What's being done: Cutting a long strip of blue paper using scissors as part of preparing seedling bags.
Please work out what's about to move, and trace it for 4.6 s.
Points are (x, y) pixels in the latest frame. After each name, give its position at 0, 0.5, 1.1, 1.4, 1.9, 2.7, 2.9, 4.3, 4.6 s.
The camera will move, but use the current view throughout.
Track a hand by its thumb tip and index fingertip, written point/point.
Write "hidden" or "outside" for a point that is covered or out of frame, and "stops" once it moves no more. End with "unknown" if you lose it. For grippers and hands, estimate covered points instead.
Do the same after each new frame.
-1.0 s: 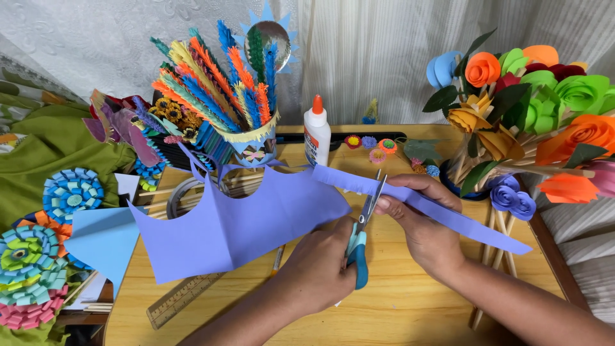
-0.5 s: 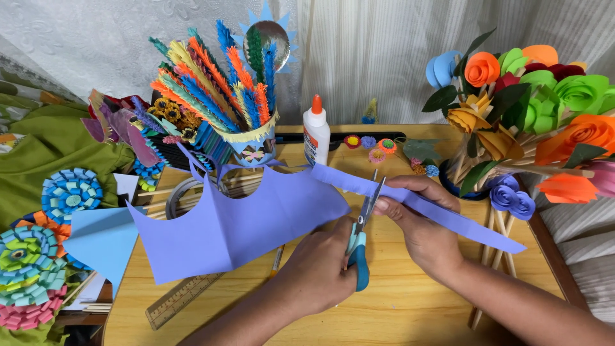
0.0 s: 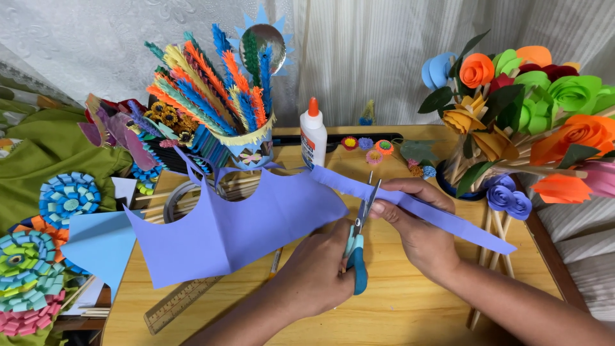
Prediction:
left hand: (350, 265)/(364, 239) (350, 266)/(353, 255) (349, 262)/(351, 252) (353, 266)/(354, 255) (349, 266)/(356, 255) (352, 266)/(360, 246) (349, 263)/(349, 250) (349, 261)/(349, 250) (349, 264)/(355, 254)

